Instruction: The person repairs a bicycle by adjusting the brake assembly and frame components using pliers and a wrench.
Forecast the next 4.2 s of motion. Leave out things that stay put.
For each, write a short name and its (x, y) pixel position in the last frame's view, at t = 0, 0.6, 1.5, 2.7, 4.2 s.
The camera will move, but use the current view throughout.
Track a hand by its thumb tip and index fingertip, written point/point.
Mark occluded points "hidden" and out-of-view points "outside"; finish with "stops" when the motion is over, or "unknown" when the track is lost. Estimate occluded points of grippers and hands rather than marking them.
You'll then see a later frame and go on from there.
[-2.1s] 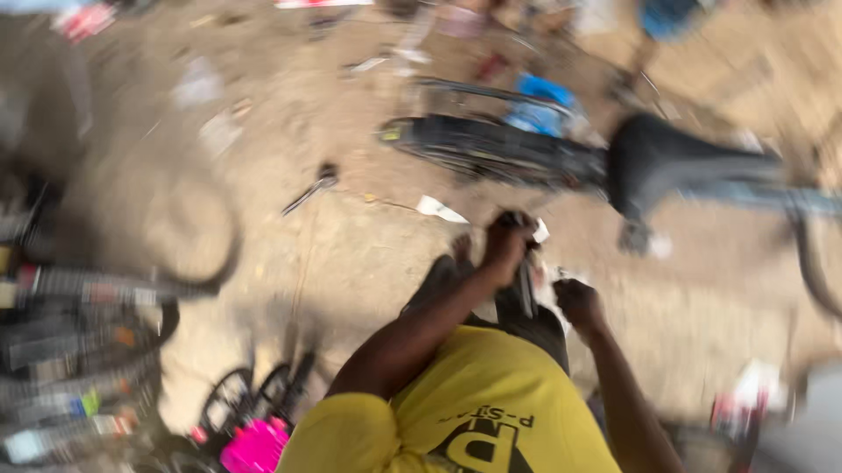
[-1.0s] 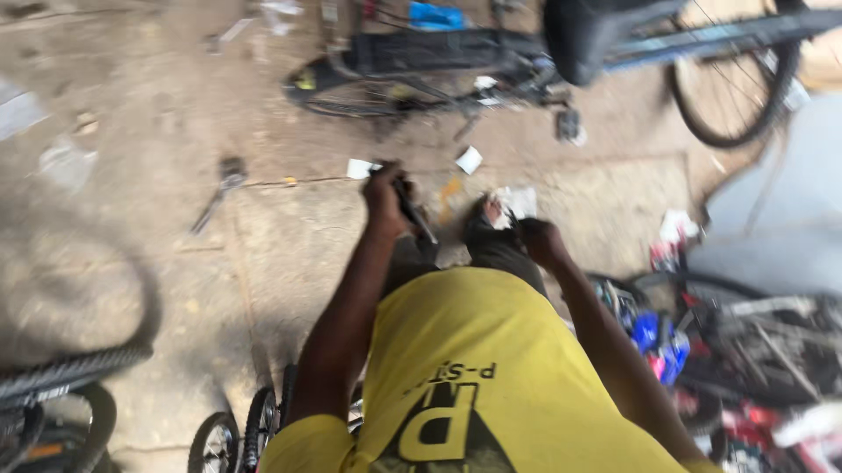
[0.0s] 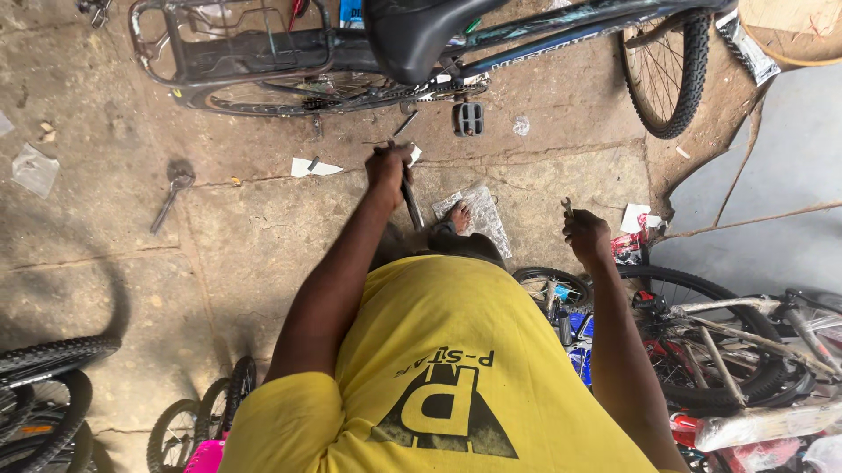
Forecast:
dark bicycle with rear rack: (507, 39) (507, 39) (507, 39) (523, 26) (564, 24)
metal pliers: (409, 200) (463, 148) hidden hidden hidden
small wrench: (567, 209) (513, 223) (607, 53) outside outside
left hand: (410, 145)/(409, 151) (468, 165)/(461, 147) (528, 91)/(524, 81) outside outside
right hand: (570, 218)/(563, 217) (510, 225)/(510, 223) (617, 60)/(601, 61) outside outside

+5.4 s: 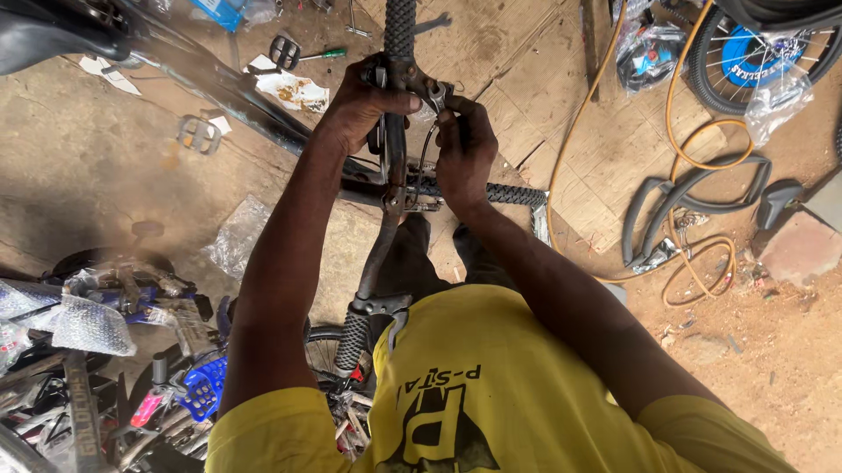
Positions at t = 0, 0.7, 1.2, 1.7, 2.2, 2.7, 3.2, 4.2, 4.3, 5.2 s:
dark bicycle with rear rack: (263, 116) (259, 124) (256, 120) (262, 133) (263, 134) (269, 130) (265, 131) (284, 132) (284, 132) (272, 134)
metal pliers: (382, 138) (386, 144) (384, 157) (385, 158) (382, 151) (386, 150) (381, 153) hidden hidden hidden
small wrench: (438, 102) (457, 111) hidden hidden hidden hidden (448, 97) hidden hidden hidden
left hand: (414, 107)/(411, 83) (425, 121)/(423, 92) (417, 112)/(426, 94) (430, 128)/(429, 101) (423, 129)/(424, 99) (422, 128)/(423, 95) (425, 122)/(419, 96) (420, 108)/(408, 91) stops
right hand: (443, 115)/(442, 109) (468, 115)/(463, 97) unknown

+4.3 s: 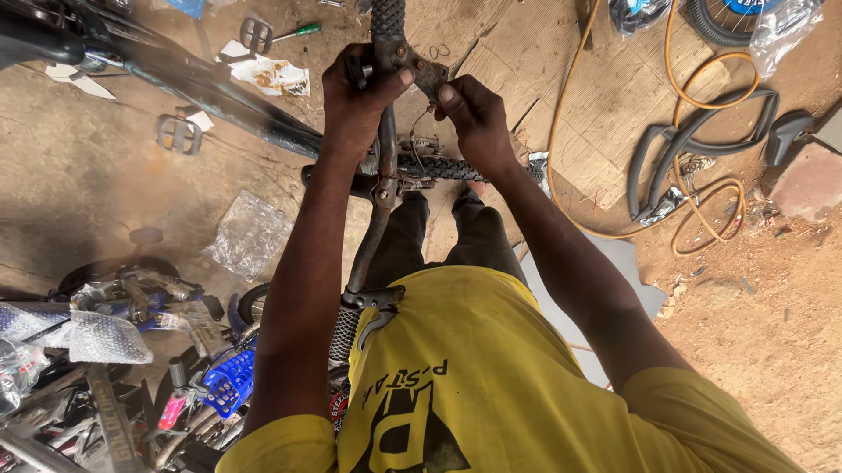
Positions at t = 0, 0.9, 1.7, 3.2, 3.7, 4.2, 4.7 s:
dark bicycle with rear rack: (263, 116) (256, 119) (282, 139) (288, 136) (284, 136) (289, 137) (281, 134)
small wrench: hidden hidden hidden (457, 85) (509, 55) hidden hidden
left hand: (405, 74)/(390, 57) (408, 77)/(390, 59) (407, 93)/(396, 85) (432, 159)/(436, 137) (436, 170)/(435, 139) (436, 173)/(436, 146) (436, 173)/(440, 158)
right hand: (447, 87)/(440, 101) (449, 79)/(439, 107) (437, 65)/(441, 94) (462, 64)/(463, 75) (435, 89)/(436, 83) (435, 105)/(438, 89) (433, 113)/(434, 93)

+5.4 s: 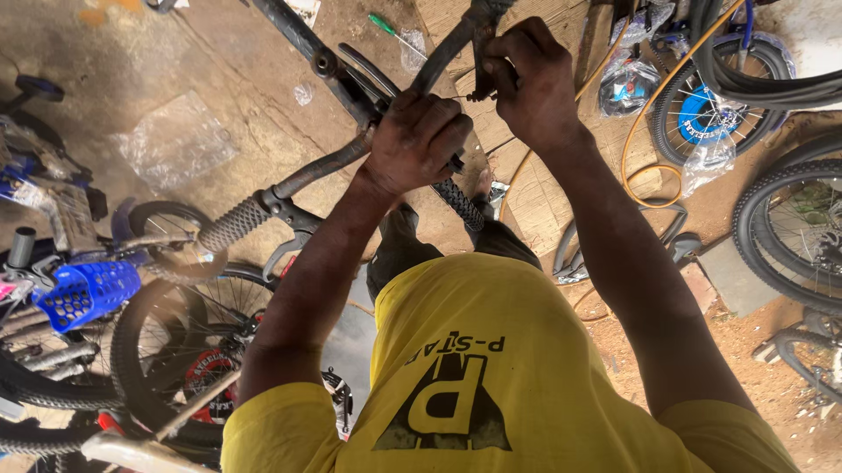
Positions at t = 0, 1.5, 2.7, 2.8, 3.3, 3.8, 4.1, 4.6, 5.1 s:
metal pliers: (368, 79) (465, 92) outside (601, 7) outside outside (576, 6) (523, 14) (535, 5)
black replacement brake lever: hidden (503, 161) (514, 133) (509, 130) (473, 73) (486, 62) (473, 76) (469, 119) (453, 95)
left hand: (457, 136)/(459, 124) (458, 127)/(482, 109) (498, 88)/(505, 76) (502, 88)/(501, 72) (452, 42)/(460, 29) (460, 14)/outside (445, 44)/(460, 36) (489, 98)/(491, 105) (471, 56)/(462, 66)
right hand: (491, 56)/(492, 54) (463, 129)/(457, 126) (577, 25)/(559, 25) (590, 32)/(566, 9) (561, 1)/outside (563, 20)/outside (564, 45)/(558, 9) (504, 14)/(497, 21) (508, 9)/(504, 16)

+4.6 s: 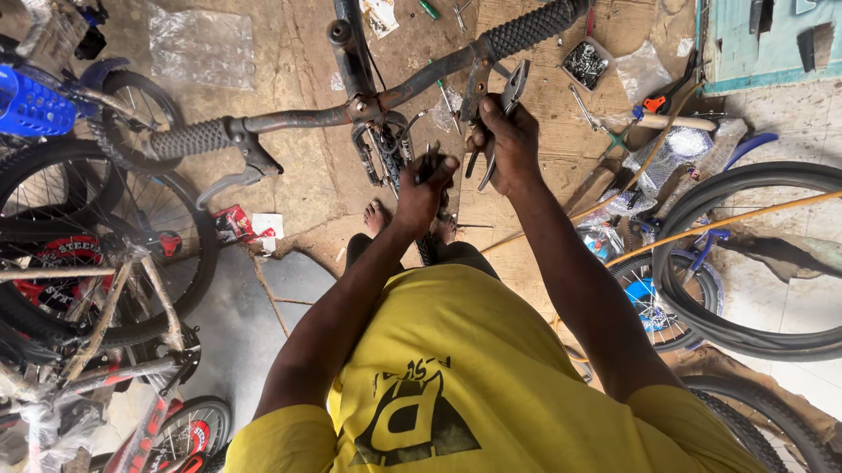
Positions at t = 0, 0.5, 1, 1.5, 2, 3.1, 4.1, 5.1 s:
metal pliers: (507, 112) (521, 113) (523, 107) (536, 97) (523, 140) (508, 135) hidden (493, 222)
black replacement brake lever: (429, 168) (423, 138) (421, 130) (426, 133) (421, 135) (425, 139) (476, 189) (482, 213)
left hand: (453, 161)/(454, 169) (450, 116)/(445, 123) (446, 108)/(444, 119) (447, 109)/(446, 124) (445, 112)/(447, 120) (450, 127)/(446, 121) (505, 189)/(500, 175) (449, 129)/(456, 112)
right hand: (491, 102)/(486, 105) (499, 102)/(496, 106) (503, 100)/(500, 96) (510, 94)/(514, 89) (510, 149)/(518, 138) (485, 126)/(478, 125) (490, 179)/(466, 179) (485, 220)/(472, 202)

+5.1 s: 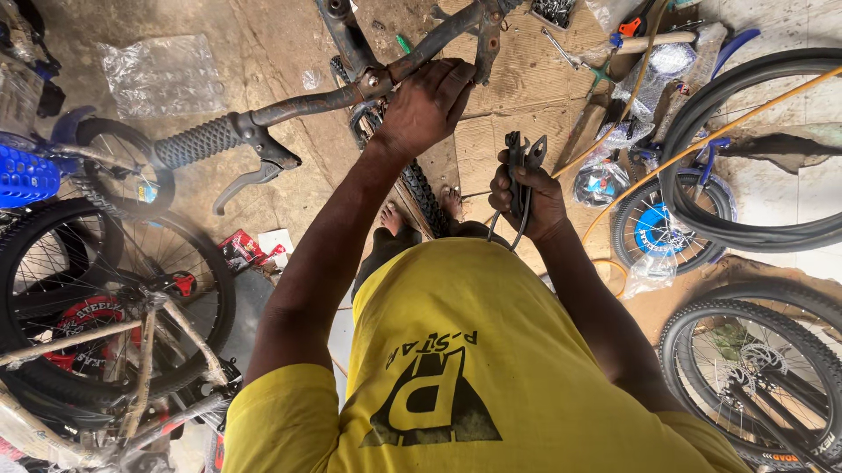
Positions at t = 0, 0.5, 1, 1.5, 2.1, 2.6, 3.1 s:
metal pliers: (529, 171) (529, 175) (541, 173) (538, 170) (541, 180) (547, 182) (545, 153)
black replacement brake lever: (514, 164) (515, 170) (526, 166) (524, 162) (528, 172) (534, 176) (530, 147)
left hand: (462, 87)/(467, 66) (459, 83)/(465, 64) (454, 84)/(454, 89) (464, 96)/(459, 94) (455, 93)/(461, 76) (448, 90)/(455, 79) (452, 98)/(461, 97)
right hand: (520, 171)/(502, 157) (516, 175)/(504, 163) (527, 174)/(518, 164) (522, 169)/(515, 163) (525, 172)/(521, 168) (531, 174)/(527, 172) (526, 155)/(520, 139)

